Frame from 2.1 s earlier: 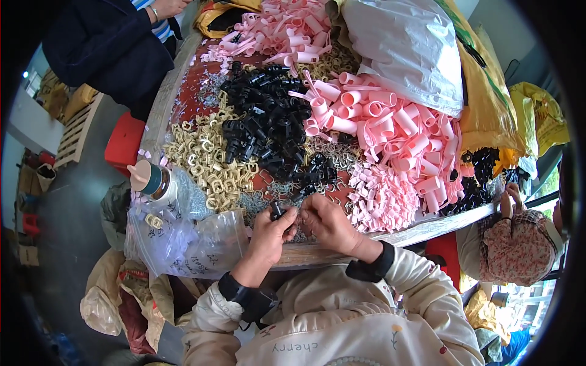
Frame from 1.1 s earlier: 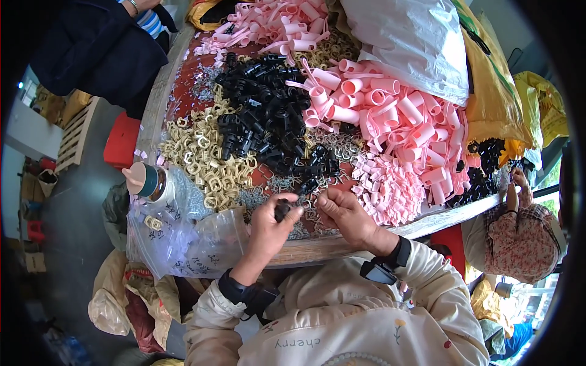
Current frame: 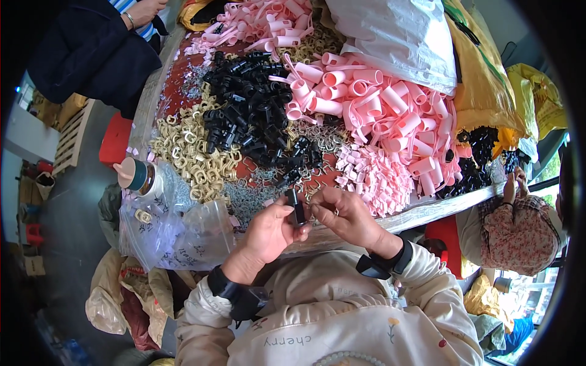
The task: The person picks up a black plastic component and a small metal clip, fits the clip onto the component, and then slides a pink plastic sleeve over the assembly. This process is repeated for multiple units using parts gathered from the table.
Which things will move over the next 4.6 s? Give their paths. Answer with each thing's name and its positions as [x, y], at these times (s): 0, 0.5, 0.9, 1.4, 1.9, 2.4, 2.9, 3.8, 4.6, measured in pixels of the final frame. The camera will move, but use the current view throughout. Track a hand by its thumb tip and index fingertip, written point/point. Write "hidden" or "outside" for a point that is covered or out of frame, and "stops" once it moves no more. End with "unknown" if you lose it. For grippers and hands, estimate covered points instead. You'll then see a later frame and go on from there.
black plastic component: [296, 208] [308, 227] [310, 237] [295, 204] [293, 188] [308, 192] [307, 205] [319, 212] [237, 204]
small U-shaped metal clip: hidden hidden hidden hidden [335, 147] [322, 197] [320, 212] [321, 218] hidden
left hand: [297, 206]/[304, 201] [297, 224]/[311, 212] [305, 238]/[317, 225] [282, 208]/[294, 203] [282, 195]/[290, 193] [293, 197]/[304, 192] [290, 209]/[308, 207] [307, 221]/[316, 211] [235, 214]/[242, 207]
right hand: [314, 211]/[314, 209] [322, 233]/[319, 227] [321, 244]/[318, 238] [320, 179]/[319, 170] [336, 152]/[339, 155] [327, 194]/[329, 204] [327, 211]/[326, 211] [329, 223]/[333, 220] [255, 195]/[249, 186]

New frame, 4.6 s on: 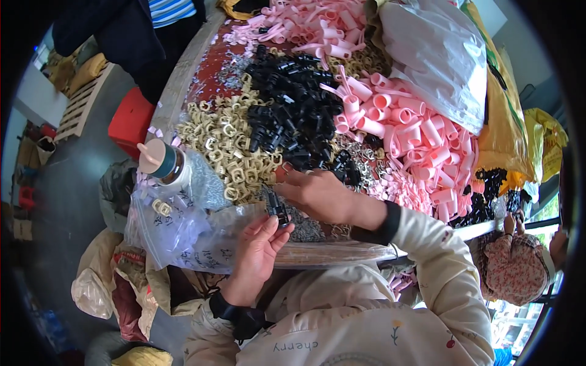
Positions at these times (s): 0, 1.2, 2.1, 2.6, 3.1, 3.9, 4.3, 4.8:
black plastic component: [277, 210] [332, 215] [341, 230] [341, 219] [347, 210] [364, 219] [374, 225] [378, 228]
beige plastic latch: hidden [354, 224] [342, 238] [341, 226] [347, 218] [365, 230] [371, 236] [374, 234]
left hand: [274, 221]/[280, 214] [325, 225]/[330, 215] [329, 231]/[337, 233] [334, 225]/[340, 223] [341, 219]/[346, 215] [362, 234]/[360, 221] [369, 238]/[371, 229] [372, 235]/[378, 231]
right hand: [294, 203]/[290, 193] [361, 215]/[356, 211] [346, 227]/[344, 208] [377, 192]/[381, 187] [382, 194]/[384, 189] [378, 247]/[377, 242] [383, 240]/[386, 235] [388, 234]/[392, 222]

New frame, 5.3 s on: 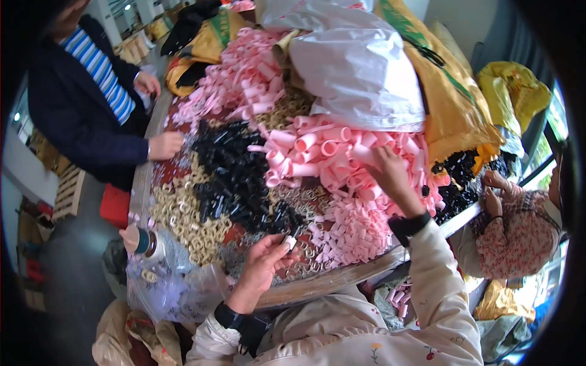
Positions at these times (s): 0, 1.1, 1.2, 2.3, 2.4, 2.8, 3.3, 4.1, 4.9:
black plastic component: [287, 243] [294, 281] [294, 280] hidden hidden hidden hidden hidden hidden
beige plastic latch: [289, 242] [298, 284] [298, 283] [301, 282] hidden hidden hidden hidden hidden
small pink plastic button: [291, 242] [302, 284] [301, 282] hidden hidden hidden hidden hidden hidden
pink plastic sleeve: [364, 155] [313, 281] [312, 280] [314, 282] [313, 286] [315, 288] [335, 304] [376, 283] hidden
left hand: [285, 247]/[291, 240] [296, 286]/[300, 275] [296, 286]/[300, 275] [301, 283]/[304, 275] [302, 283]/[305, 275] [305, 284]/[308, 272] [313, 279]/[309, 255] [307, 254]/[299, 230] [239, 246]/[251, 242]
right hand: [373, 166]/[375, 154] [313, 278]/[314, 272] [313, 277]/[313, 271] [318, 272]/[315, 269] [317, 270]/[314, 269] [321, 293]/[311, 266] [330, 333]/[312, 288] [393, 293]/[388, 281] [309, 281]/[302, 274]

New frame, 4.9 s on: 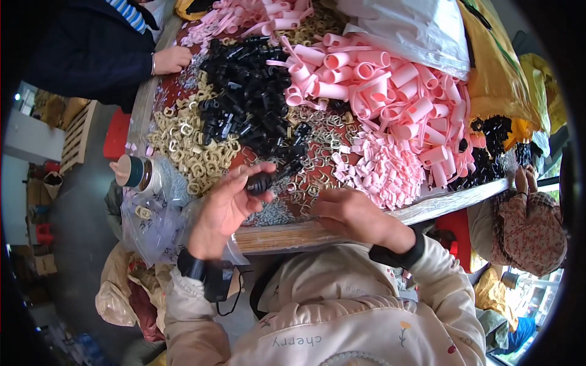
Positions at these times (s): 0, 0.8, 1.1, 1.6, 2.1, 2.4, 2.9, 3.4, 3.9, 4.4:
black plastic component: [259, 183] [277, 209] [317, 212] [306, 227] [290, 208] [270, 185] [292, 185] [315, 180] [309, 193] [306, 197]
small U-shaped metal clip: hidden hidden hidden hidden hidden hidden [339, 156] [325, 180] [321, 202] [322, 206]
left hand: [245, 171]/[261, 168] [279, 218]/[288, 202] [303, 219]/[317, 204] [305, 231]/[319, 224] [279, 217]/[287, 213] [261, 196]/[265, 190] [282, 196]/[288, 191] [305, 191]/[309, 183] [291, 200]/[313, 195] [290, 203]/[306, 198]
right hand: [326, 223]/[320, 213] [306, 223]/[305, 218] [323, 230]/[325, 225] [316, 238]/[320, 231] [332, 170]/[333, 157] [338, 169]/[334, 162] [343, 159]/[345, 156] [329, 182]/[330, 181] [331, 204]/[324, 205] [330, 203]/[332, 209]

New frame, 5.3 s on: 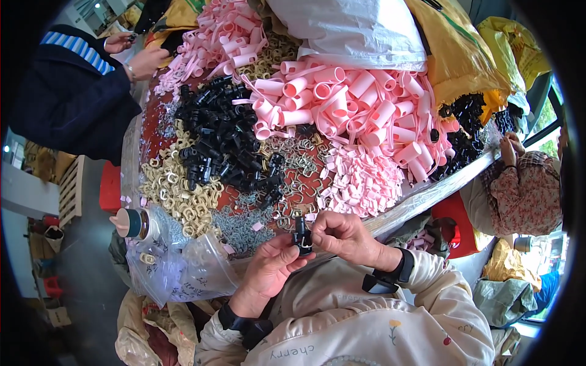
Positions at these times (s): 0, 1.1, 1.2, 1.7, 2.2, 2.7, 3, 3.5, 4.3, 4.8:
black plastic component: [302, 237] [298, 233] [293, 230] [287, 227] [296, 223] [299, 223] [305, 233] [310, 243] [297, 229] [292, 216]
beige plastic latch: hidden hidden hidden hidden [315, 239] [313, 220] [317, 235] [309, 238] [299, 235] [295, 224]
left hand: [292, 249]/[299, 235] [292, 245]/[299, 235] [287, 241]/[294, 231] [281, 236]/[287, 228] [289, 235]/[295, 225] [295, 234]/[296, 225] [298, 243]/[304, 233] [297, 240]/[308, 236] [292, 239]/[300, 232] [292, 230]/[295, 219]
right hand: [316, 240]/[317, 239] [330, 214]/[331, 200] [340, 187]/[338, 174] [326, 150]/[324, 142] [316, 239]/[317, 241] [319, 220]/[313, 211] [325, 228]/[318, 221] [314, 234]/[306, 228] [326, 188]/[329, 184] [311, 223]/[318, 219]

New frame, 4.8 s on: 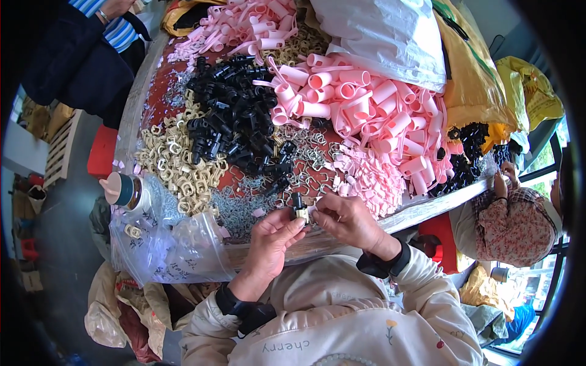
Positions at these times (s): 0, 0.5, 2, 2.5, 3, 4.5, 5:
black plastic component: [299, 207] [307, 210] [326, 234] [332, 222] [315, 223] hidden hidden
beige plastic latch: [301, 215] [308, 220] hidden [329, 227] [316, 226] hidden hidden
small pink plastic button: [311, 210] [314, 219] hidden [331, 228] hidden hidden hidden
pink plastic sleeve: hidden hidden hidden hidden [342, 224] [341, 259] [379, 245]
left hand: [298, 221]/[301, 210] [306, 225]/[310, 215] [317, 229]/[326, 224] [326, 226]/[332, 223] [316, 224]/[320, 213] [324, 249]/[322, 216] [308, 215]/[298, 187]
right hand: [318, 216]/[325, 213] [317, 227]/[321, 218] [330, 225]/[330, 217] [418, 176]/[412, 163] [345, 237]/[340, 209] [331, 287]/[310, 233] [387, 253]/[387, 234]

